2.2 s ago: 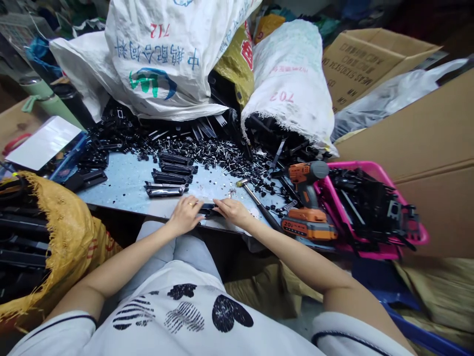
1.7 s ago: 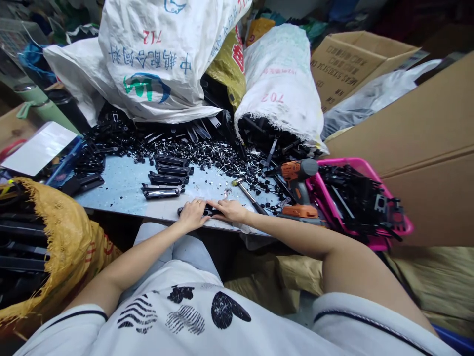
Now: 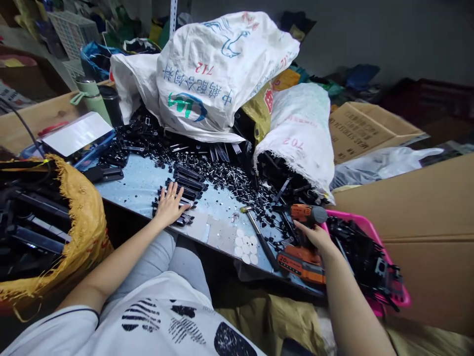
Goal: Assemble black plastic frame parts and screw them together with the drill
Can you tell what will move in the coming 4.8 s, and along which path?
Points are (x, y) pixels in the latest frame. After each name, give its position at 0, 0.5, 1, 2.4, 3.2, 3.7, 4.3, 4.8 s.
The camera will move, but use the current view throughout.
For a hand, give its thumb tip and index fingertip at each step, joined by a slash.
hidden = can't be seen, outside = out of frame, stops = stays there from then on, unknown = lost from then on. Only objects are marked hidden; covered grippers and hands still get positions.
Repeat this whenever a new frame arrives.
orange cordless drill: (305, 242) (303, 238) hidden (176, 161) (161, 180) (153, 189) (226, 168) (231, 172)
batch of black plastic frames: (183, 192) (178, 195) (178, 195) (173, 193) (169, 201) (161, 208) (179, 190) (179, 192)
left hand: (189, 205)/(182, 189) (197, 184)/(192, 175) (205, 197)/(201, 182) (194, 215)/(186, 195) (192, 217)/(187, 196) (192, 214)/(188, 196) (180, 220)/(180, 201) (182, 220)/(182, 201)
right hand: (291, 223)/(296, 226) (279, 219)/(285, 220) unknown

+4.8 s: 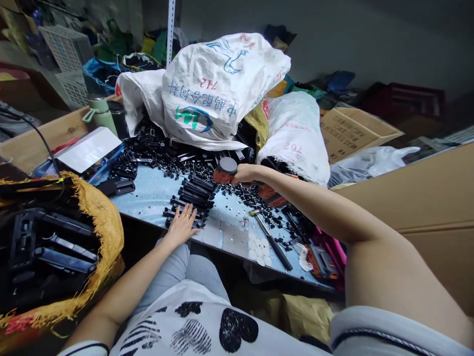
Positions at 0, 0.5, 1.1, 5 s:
orange cordless drill: (248, 180) (240, 185) (241, 196) hidden
batch of black plastic frames: (193, 200) (191, 198) (188, 201) outside
left hand: (198, 227)/(196, 209) (198, 227)/(195, 209) (197, 228)/(194, 209) outside
right hand: (232, 185)/(233, 182) (227, 194)/(226, 190) (227, 206)/(227, 204) outside/(26, 210)

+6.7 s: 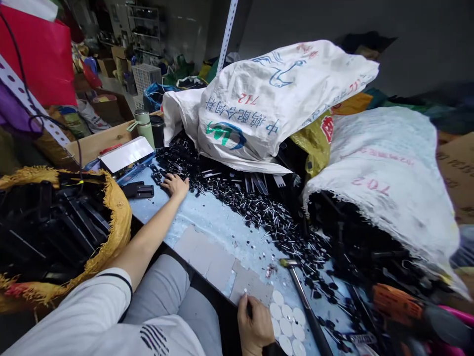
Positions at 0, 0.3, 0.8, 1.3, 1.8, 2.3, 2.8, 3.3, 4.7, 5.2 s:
handful of short black links: (173, 186) (182, 200) (190, 201) stops
flat black plastic piece: (138, 190) (138, 190) (155, 199) (158, 204) (133, 189) (142, 181) stops
short black plastic link: hidden hidden (133, 184) (136, 179) (217, 227) (222, 242) (203, 235) (209, 250) hidden hidden
black plastic channel: hidden hidden hidden hidden hidden (251, 187) (243, 205) (222, 266) (223, 263) (209, 253)
left hand: (189, 179)/(176, 175) (187, 190)/(182, 181) (166, 200)/(166, 192) (167, 207)/(164, 193) (150, 187)/(142, 174) (219, 244)/(222, 239) (206, 238)/(205, 237) (215, 255)/(214, 248) (217, 258)/(228, 258) (209, 254)/(213, 249)
right hand: (245, 294)/(245, 296) (245, 295)/(244, 298) (185, 211)/(183, 212) (146, 181)/(143, 177) (223, 229)/(224, 225) (246, 194)/(248, 190) (243, 211)/(242, 205) (220, 273)/(223, 257) (339, 231)/(341, 227) (257, 296)/(246, 277)

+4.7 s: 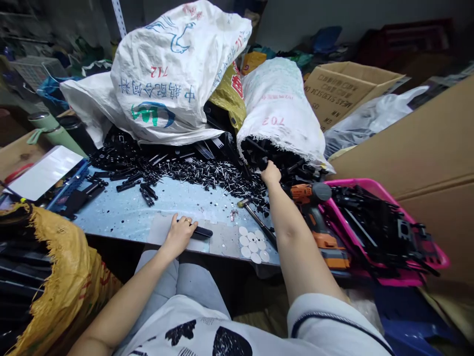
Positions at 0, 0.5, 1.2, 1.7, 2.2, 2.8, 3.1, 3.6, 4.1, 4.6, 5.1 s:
black plastic channel: (196, 230) (182, 229) (184, 228) (183, 231) (182, 232) (190, 228) stops
long black plastic bracket: hidden (216, 233) (214, 240) (208, 240) (209, 238) (215, 234) (219, 235) (219, 235) (219, 235) (215, 236) (213, 236)
left hand: (187, 228)/(197, 224) (179, 229)/(183, 224) (201, 235)/(200, 222) (206, 251)/(201, 227) (203, 244)/(198, 228) (194, 195)/(194, 187) (178, 177)/(181, 177) (163, 227)/(168, 227) (162, 228)/(166, 229) (164, 223)/(169, 226) (168, 228)/(174, 224)
right hand: (264, 164)/(264, 161) (226, 239)/(215, 230) (210, 245)/(212, 239) (209, 245)/(210, 238) (208, 241)/(210, 235) (212, 237)/(213, 231) (212, 193)/(212, 187) (212, 211)/(210, 209) (207, 223)/(209, 222) (205, 225)/(209, 225) (206, 231)/(205, 228)

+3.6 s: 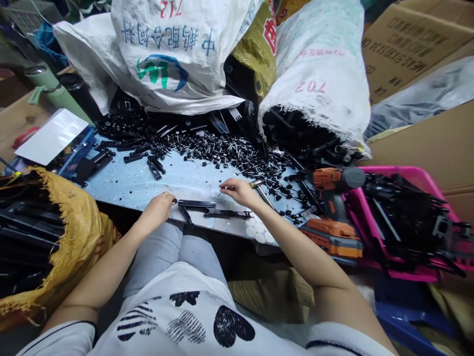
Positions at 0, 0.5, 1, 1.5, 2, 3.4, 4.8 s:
black plastic channel: (196, 204) (197, 204) (196, 204) (195, 205) (196, 204) (224, 243) (191, 167)
left hand: (170, 201)/(174, 201) (168, 202)/(173, 204) (171, 197)/(176, 200) (174, 202)/(181, 199) (179, 205)/(183, 198) (225, 242)/(226, 222) (195, 197)/(196, 191)
right hand: (221, 189)/(219, 187) (215, 200)/(217, 200) (213, 203)/(217, 203) (213, 208)/(212, 206) (217, 218)/(212, 204) (202, 210)/(198, 200) (211, 200)/(213, 187)

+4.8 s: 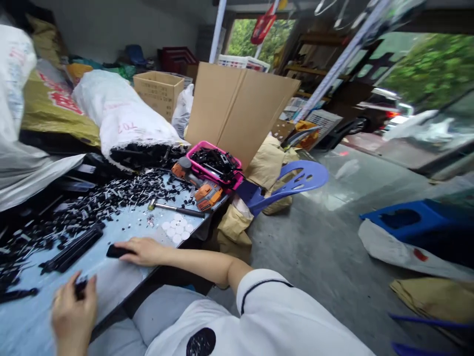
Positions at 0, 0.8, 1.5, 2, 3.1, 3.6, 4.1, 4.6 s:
short black plastic link: (80, 289) (84, 279) hidden hidden hidden (108, 299) stops
black plastic channel: (122, 252) (114, 258) (123, 263) (119, 273) (110, 281) (122, 266) stops
long black plastic bracket: hidden hidden (128, 168) hidden (136, 261) (142, 247) stops
left hand: (99, 277)/(96, 268) (91, 278)/(90, 262) (113, 274)/(120, 255) (116, 273)/(113, 259) (143, 271)/(128, 262) (124, 239)/(117, 232) (108, 224)/(111, 223) (74, 291)/(77, 295)
right hand: (120, 259)/(114, 246) (106, 273)/(90, 259) (131, 172)/(134, 164) unknown

